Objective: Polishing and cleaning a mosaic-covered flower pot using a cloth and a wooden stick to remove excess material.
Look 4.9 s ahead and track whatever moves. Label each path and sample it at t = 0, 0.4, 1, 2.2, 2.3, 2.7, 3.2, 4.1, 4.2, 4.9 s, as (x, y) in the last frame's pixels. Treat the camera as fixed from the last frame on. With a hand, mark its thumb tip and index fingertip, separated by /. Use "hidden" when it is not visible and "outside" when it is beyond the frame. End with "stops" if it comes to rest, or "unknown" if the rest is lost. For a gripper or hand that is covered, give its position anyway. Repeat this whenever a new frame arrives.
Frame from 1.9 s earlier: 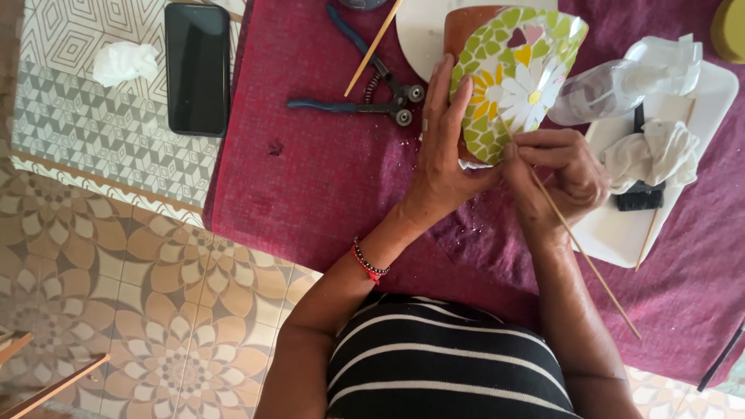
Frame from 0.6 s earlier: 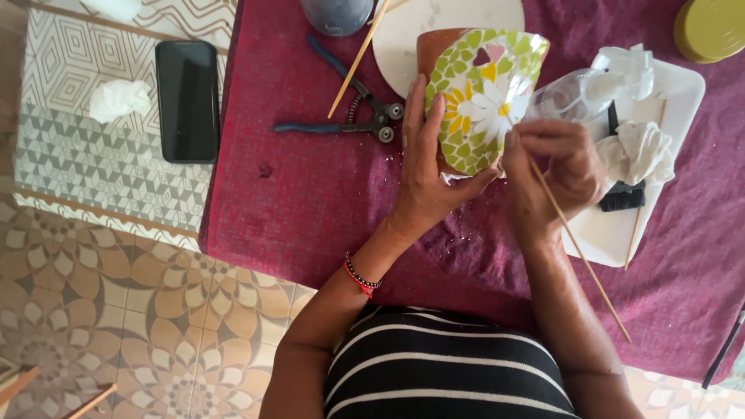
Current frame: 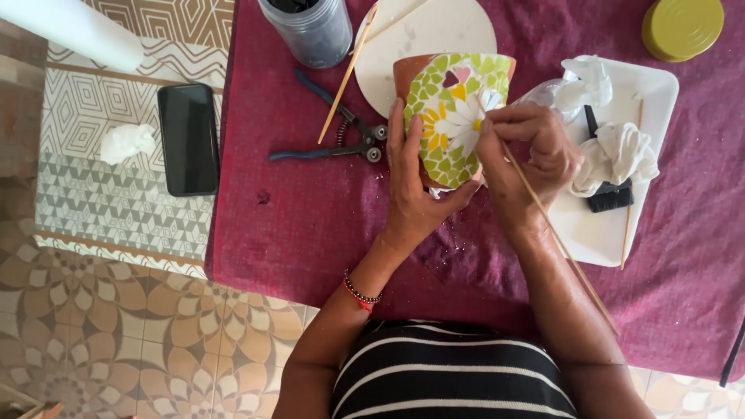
long thin wooden skewer: (547, 216) (555, 215) (552, 206) (558, 201) (555, 194) (551, 193) (532, 202) (522, 201) (524, 201) (544, 192)
right hand: (486, 114)/(496, 135) (492, 114)/(499, 131) (489, 119)/(502, 135) (485, 110)/(501, 126) (489, 103)/(503, 119) (485, 96)/(500, 116) (479, 101)/(487, 123) (478, 102)/(488, 124) (476, 103)/(487, 126) (483, 98)/(499, 120)

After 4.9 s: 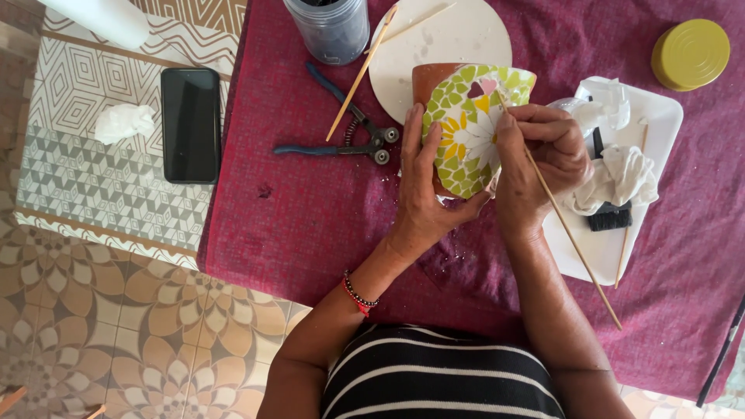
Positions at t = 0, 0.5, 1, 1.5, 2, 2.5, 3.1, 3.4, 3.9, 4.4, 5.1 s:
long thin wooden skewer: (558, 209) (543, 213) (540, 216) (565, 214) (567, 199) (567, 200) (582, 208) (583, 208) (592, 214) (596, 216) (578, 212)
right hand: (503, 111)/(517, 134) (500, 112)/(510, 136) (501, 114)/(512, 140) (508, 120)/(521, 144) (510, 104)/(522, 123) (508, 105)/(521, 124) (517, 110)/(528, 130) (519, 111)/(532, 131) (523, 117)/(537, 137) (523, 120)/(537, 140) (504, 121)/(520, 141)

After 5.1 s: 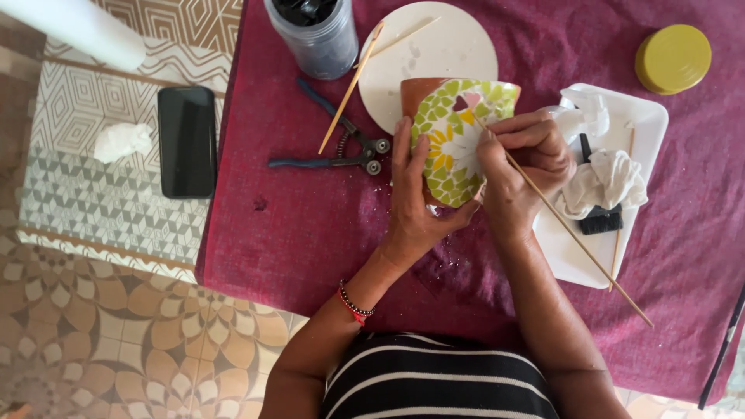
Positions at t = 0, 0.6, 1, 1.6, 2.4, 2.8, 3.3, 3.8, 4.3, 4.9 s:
long thin wooden skewer: (561, 218) (551, 215) (550, 219) (553, 218) (557, 219) (554, 219) (544, 204) (552, 211) (538, 211) (539, 209)
right hand: (487, 131)/(503, 150) (483, 128)/(497, 149) (481, 128)/(494, 151) (475, 132)/(489, 149) (479, 130)/(493, 150) (480, 127)/(496, 149) (480, 114)/(495, 131) (482, 119)/(497, 136) (478, 113)/(490, 132) (476, 114)/(490, 133)

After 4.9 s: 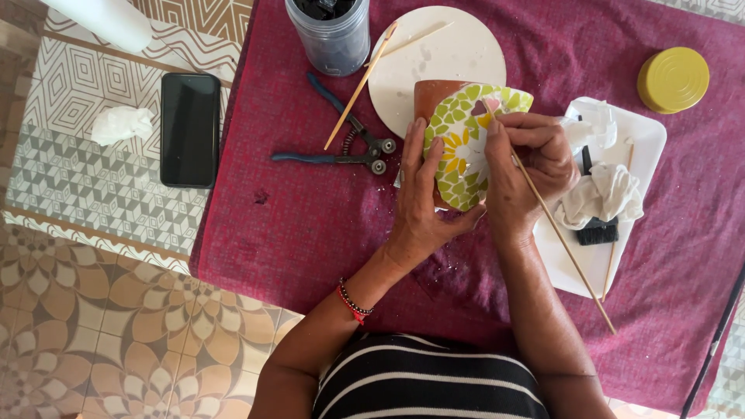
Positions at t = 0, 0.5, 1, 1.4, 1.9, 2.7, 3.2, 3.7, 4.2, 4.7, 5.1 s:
long thin wooden skewer: (547, 216) (549, 217) (558, 219) (554, 217) (516, 203) (479, 213) (481, 210) (481, 209) (482, 212) (484, 232) (497, 241)
left hand: (492, 205)/(441, 136) (492, 204)/(441, 138) (493, 204)/(442, 137) (493, 204)/(442, 137) (491, 205)/(442, 139) (481, 197)/(439, 141) (452, 183)/(442, 142) (449, 182)/(444, 144) (463, 187)/(445, 144) (485, 197)/(440, 138) (488, 200)/(443, 137)
right hand: (490, 120)/(502, 139) (491, 120)/(504, 137) (496, 122)/(507, 140) (493, 121)/(506, 136) (497, 163)/(505, 134) (443, 184)/(473, 162) (448, 191)/(483, 163) (447, 196)/(489, 158) (446, 196)/(492, 162) (438, 209)/(494, 178) (449, 205)/(508, 177)

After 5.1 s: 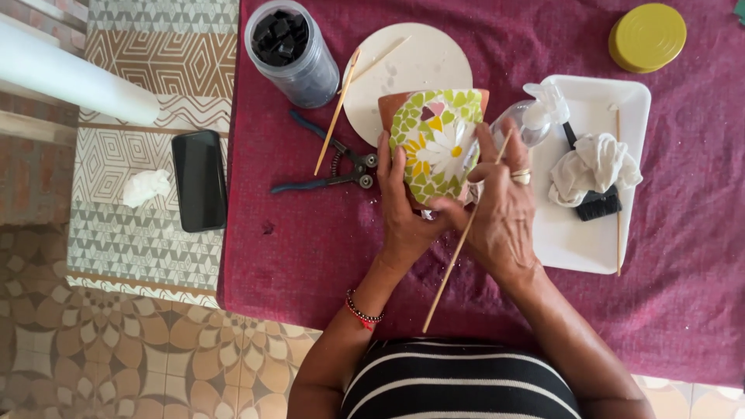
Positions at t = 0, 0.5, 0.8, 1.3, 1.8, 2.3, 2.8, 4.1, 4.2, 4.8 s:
mosaic-covered terracotta flower pot: (432, 145) (433, 146) (431, 144) (429, 145) (426, 148) (424, 148) (422, 147) (437, 157) (438, 157) (444, 157)
long thin wooden skewer: (467, 230) (473, 227) (478, 253) (480, 264) (466, 247) (463, 254) (470, 274) (485, 285) (515, 293) (519, 301)
left hand: (456, 193)/(396, 145) (461, 196)/(397, 147) (464, 202)/(395, 146) (461, 200)/(393, 145) (459, 225)/(395, 149) (457, 213)/(394, 150) (455, 200)/(389, 154) (463, 204)/(399, 155) (465, 199)/(400, 156) (477, 210)/(405, 153)
right hand: (417, 205)/(465, 169) (422, 209)/(456, 184) (435, 226)/(450, 203) (440, 231)/(453, 218) (422, 230)/(440, 205) (419, 233)/(434, 197) (434, 255)/(448, 233) (470, 255)/(464, 223) (518, 279)/(515, 233) (496, 232)/(502, 236)

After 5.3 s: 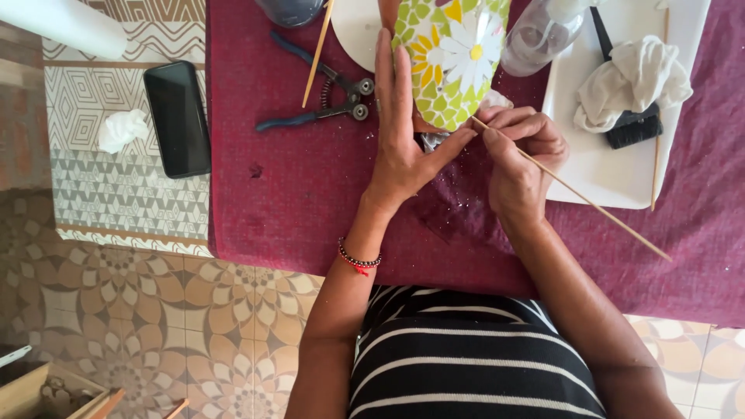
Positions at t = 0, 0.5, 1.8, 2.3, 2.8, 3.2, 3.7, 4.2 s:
long thin wooden skewer: (570, 187) (583, 164) (601, 132) (567, 192) (562, 197) (553, 197) (560, 191) (565, 183)
left hand: (473, 126)/(397, 51) (453, 129)/(398, 49) (457, 131)/(397, 54) (431, 121)/(398, 56) stops
right hand: (488, 131)/(501, 146) (478, 133)/(495, 140) (485, 123)/(500, 130) (468, 123)/(485, 137) (461, 122)/(477, 141) (466, 121)/(478, 139) (464, 117)/(479, 134) (462, 110)/(476, 128)

